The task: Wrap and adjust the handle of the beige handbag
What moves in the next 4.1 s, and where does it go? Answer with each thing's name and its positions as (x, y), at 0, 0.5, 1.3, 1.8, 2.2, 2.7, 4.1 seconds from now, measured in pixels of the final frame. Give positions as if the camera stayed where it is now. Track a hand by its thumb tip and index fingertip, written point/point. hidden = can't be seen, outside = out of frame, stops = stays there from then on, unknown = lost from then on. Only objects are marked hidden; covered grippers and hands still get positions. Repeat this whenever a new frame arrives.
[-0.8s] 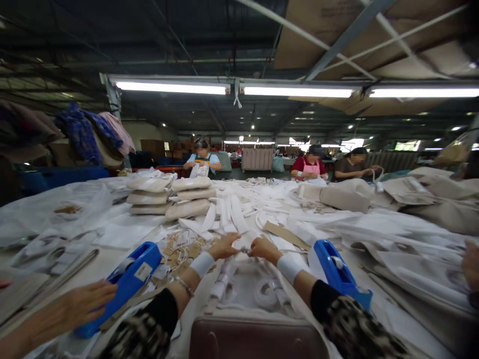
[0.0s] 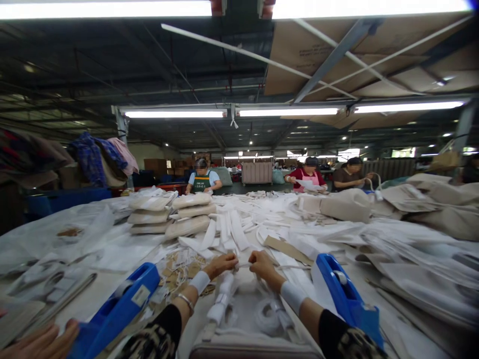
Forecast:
beige handbag with wrapped handles: (253, 337) (254, 340) outside outside (259, 352) (250, 337) (252, 344)
left hand: (238, 262)/(238, 266) (233, 270)/(229, 273) (196, 323)/(198, 306) (222, 341)/(216, 322) (219, 335)/(211, 309) (218, 338)/(209, 319) (219, 328)/(213, 308)
right hand: (246, 263)/(250, 264) (247, 265)/(251, 266) (324, 339)/(315, 311) (307, 349)/(316, 313) (249, 318)/(240, 313) (239, 311)/(234, 323) (225, 320)/(223, 320)

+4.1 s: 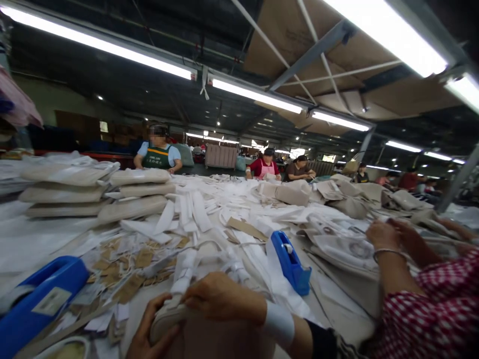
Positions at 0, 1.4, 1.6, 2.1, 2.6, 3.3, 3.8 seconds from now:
beige handbag with wrapped handles: (213, 324) (217, 324) (223, 329) (209, 339) (194, 346) (200, 309) (218, 324)
left hand: (176, 319)/(168, 299) (177, 318)/(162, 303) (178, 324)/(166, 306) (178, 333)/(174, 324) (143, 356)/(165, 352) outside/(177, 322) (183, 336)/(176, 318)
right hand: (185, 310)/(182, 310) (268, 290)/(260, 280) (259, 301)/(253, 283) (194, 328)/(188, 316) (196, 327)/(199, 313) (195, 329)/(188, 325) (266, 272)/(263, 264)

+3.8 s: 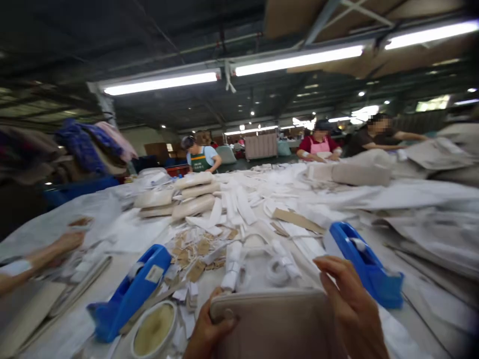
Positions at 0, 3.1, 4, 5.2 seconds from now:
beige handbag with wrapped handles: (269, 319) (284, 312) (266, 316) (260, 325)
left hand: (234, 323)/(230, 303) (269, 293)/(264, 270) (316, 325)/(336, 308) (333, 336)/(335, 332)
right hand: (321, 276)/(316, 265) (298, 286)/(289, 272) (294, 275)/(285, 263) (304, 300)/(296, 291)

